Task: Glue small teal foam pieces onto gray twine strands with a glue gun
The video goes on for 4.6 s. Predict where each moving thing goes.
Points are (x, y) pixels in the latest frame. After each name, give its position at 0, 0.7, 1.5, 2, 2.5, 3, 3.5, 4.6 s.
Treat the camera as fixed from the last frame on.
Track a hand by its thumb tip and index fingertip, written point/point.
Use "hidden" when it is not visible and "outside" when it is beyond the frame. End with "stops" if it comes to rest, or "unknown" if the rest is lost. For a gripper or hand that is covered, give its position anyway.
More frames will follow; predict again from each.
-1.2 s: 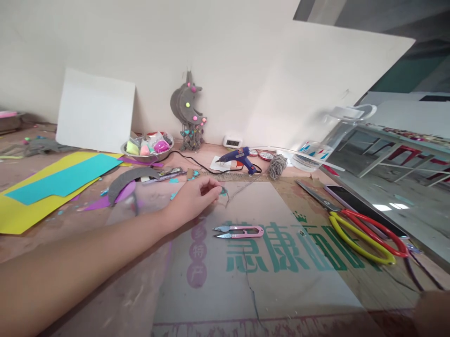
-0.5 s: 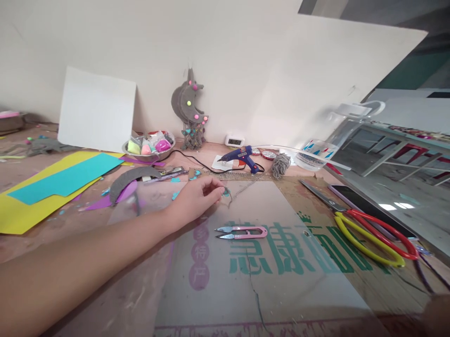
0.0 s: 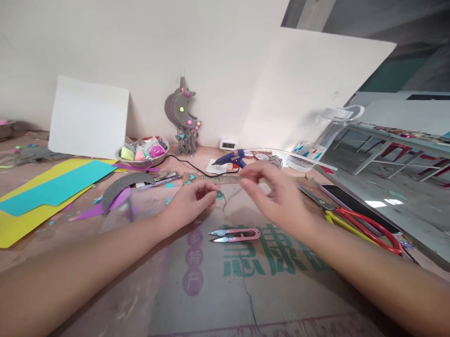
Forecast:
right hand: (240, 185)/(237, 181) (226, 194)/(223, 198) (226, 194)/(221, 197) (226, 194)/(221, 195) (224, 194)/(219, 190) (222, 200)/(220, 207) (237, 181)/(238, 191) (230, 189)/(226, 186)

